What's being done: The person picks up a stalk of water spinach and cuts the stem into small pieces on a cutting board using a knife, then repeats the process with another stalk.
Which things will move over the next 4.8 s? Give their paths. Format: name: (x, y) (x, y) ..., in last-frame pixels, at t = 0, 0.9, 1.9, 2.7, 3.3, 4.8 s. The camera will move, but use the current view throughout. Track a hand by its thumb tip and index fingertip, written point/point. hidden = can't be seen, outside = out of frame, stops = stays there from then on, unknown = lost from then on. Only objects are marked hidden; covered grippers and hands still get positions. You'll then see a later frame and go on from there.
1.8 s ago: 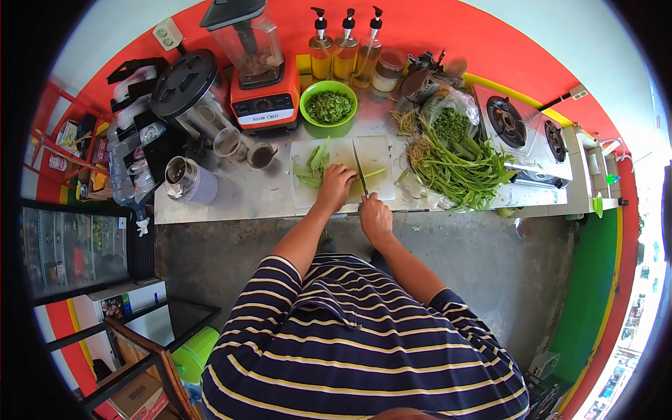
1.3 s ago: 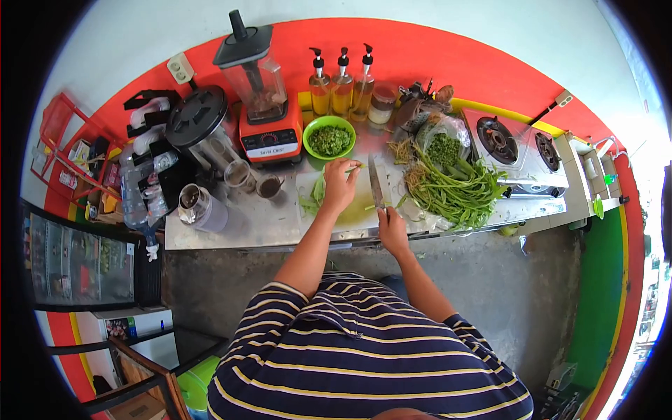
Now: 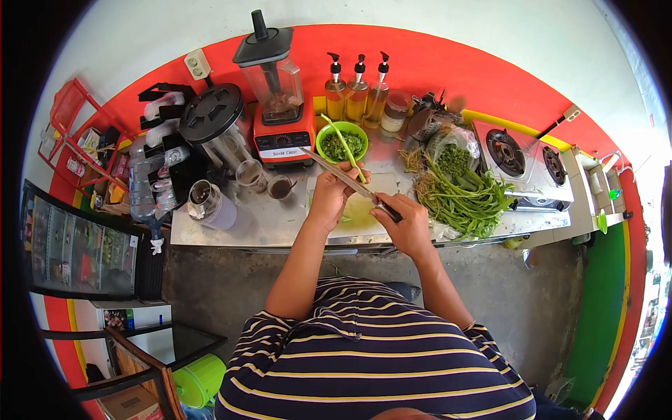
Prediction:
kitchen knife with dark handle: (352, 184) (342, 191) (327, 194) (331, 194) (334, 194) hidden
long water spinach stalk: (345, 146) (342, 155) (333, 160) (333, 169) (340, 178) (361, 206)
left hand: (357, 168)/(361, 163) (350, 176)/(358, 173) (334, 174)/(342, 174) (330, 173)/(340, 173) (333, 172)/(341, 176) (346, 179)/(351, 184)
right hand: (374, 211)/(379, 194) (371, 211)/(376, 192) (357, 212)/(360, 191) (363, 214)/(367, 196) (364, 214)/(368, 196) unknown

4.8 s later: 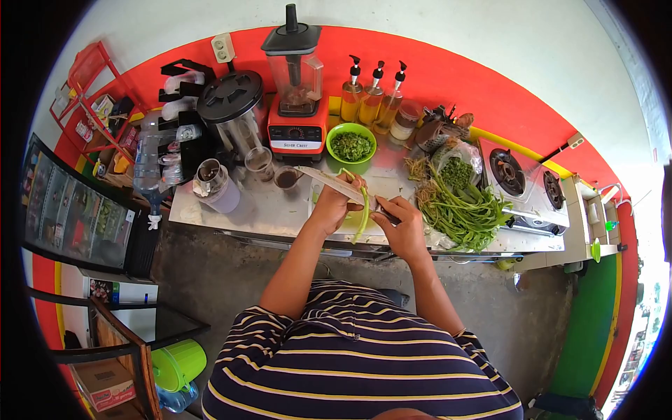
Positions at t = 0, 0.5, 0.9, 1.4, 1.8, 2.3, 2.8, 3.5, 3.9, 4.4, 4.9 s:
kitchen knife with dark handle: hidden (349, 187) (346, 190) (351, 179) (356, 178) (352, 193) (387, 197) (434, 226) (395, 208) (335, 214) (358, 209)
long water spinach stalk: (365, 202) (370, 204) (363, 209) (368, 205) (368, 200) (357, 205) (338, 205) (336, 204) (336, 204) hidden hidden
short thick water spinach stem: hidden hidden hidden hidden hidden hidden (382, 213) (390, 212) (367, 203) (331, 190) (362, 194)
left hand: (355, 173)/(359, 179) (355, 172)/(359, 176) (354, 175)/(360, 179) (357, 178)/(367, 178) (360, 183)/(368, 187) (361, 206)/(363, 208) (342, 202)/(339, 199) (384, 217)/(385, 210) (369, 207)/(372, 206) (332, 190)/(334, 186) (361, 193)/(365, 187)

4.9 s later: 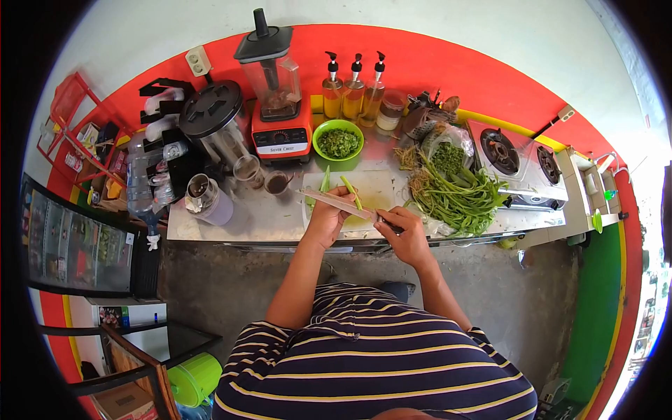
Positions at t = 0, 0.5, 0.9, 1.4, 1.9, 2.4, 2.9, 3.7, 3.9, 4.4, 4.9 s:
kitchen knife with dark handle: (350, 208) (344, 205) (334, 201) (334, 200) (347, 183) (346, 188) (389, 192) (387, 201) (382, 208) stops
short thick water spinach stem: (352, 192) (344, 193) (341, 199) (346, 203) (368, 198) (362, 198) (330, 206) (366, 207) stops
left hand: (351, 191)/(354, 184) (329, 182)/(334, 178) (327, 184)/(335, 184) (331, 183)/(335, 179) (350, 189)/(361, 177) (361, 200)/(364, 204) (328, 204)/(326, 202) (360, 208)/(363, 203) (361, 211)/(366, 205) (359, 218)/(370, 207) (357, 216)/(369, 206)
right hand: (378, 223)/(379, 210) (370, 220)/(372, 206) (361, 216)/(361, 202) (361, 216)/(359, 203) (376, 202)/(374, 189) (373, 205)/(376, 193) (401, 213)/(404, 209) (393, 221)/(398, 224) (389, 226)/(396, 226) (384, 227)/(392, 228) (385, 230)/(391, 228)

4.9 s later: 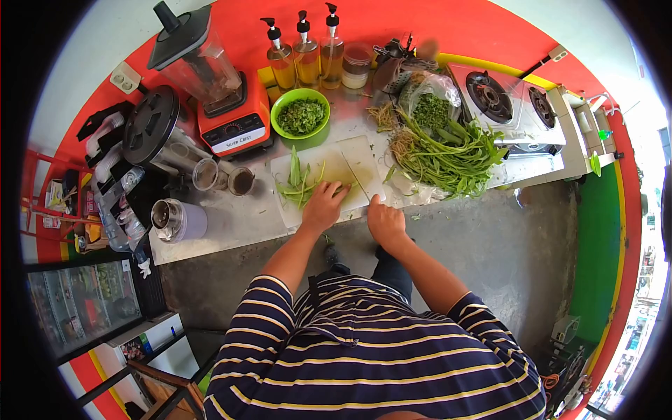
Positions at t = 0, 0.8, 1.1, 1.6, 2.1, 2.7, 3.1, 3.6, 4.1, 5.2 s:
kitchen knife with dark handle: (360, 185) (355, 181) (352, 178) (350, 178) (349, 175) (345, 172) (345, 172) (345, 179) stops
right hand: (371, 207)/(378, 203) (362, 206)/(371, 203) (360, 200)/(369, 197) (356, 205)/(367, 202) (352, 197)/(362, 194) (351, 198)/(360, 191) (349, 195)/(360, 191) (349, 203)/(359, 199) (352, 210)/(358, 204) (352, 205)/(358, 198)

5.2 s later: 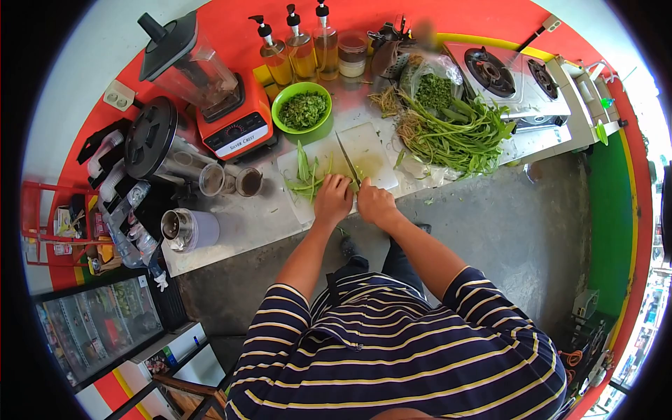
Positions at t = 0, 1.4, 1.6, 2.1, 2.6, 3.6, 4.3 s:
right hand: (364, 194)/(369, 186) (365, 210)/(368, 198) (362, 200)/(365, 190) (362, 200)/(365, 190) (363, 208)/(365, 196) (359, 210)/(363, 200) (361, 199)/(366, 190)

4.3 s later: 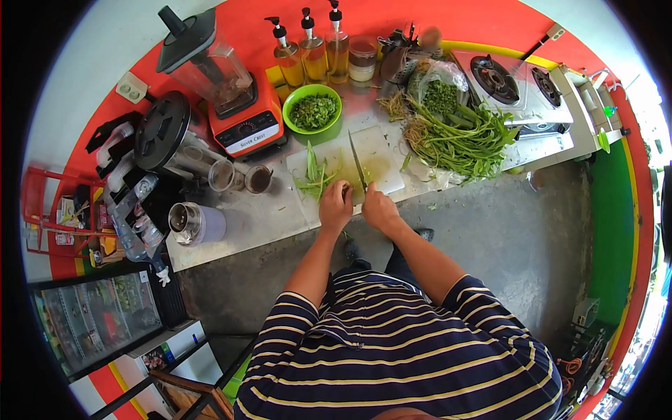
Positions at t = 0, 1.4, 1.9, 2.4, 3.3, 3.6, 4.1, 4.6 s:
kitchen knife with dark handle: (359, 168) (381, 179) (384, 173) (380, 170) (370, 169) stops
thin water spinach stem: hidden (336, 164) (336, 159) (359, 185) stops
left hand: (350, 187)/(347, 182) (332, 170)/(329, 165) (332, 168)/(329, 164) (348, 190)/(351, 186) stops
right hand: (368, 200)/(373, 191) (400, 198)/(403, 194) (400, 194)/(403, 191) (392, 188)/(396, 186) (390, 194)/(392, 185) (387, 199)/(391, 192) (383, 196)/(387, 188) (377, 190)/(385, 182)

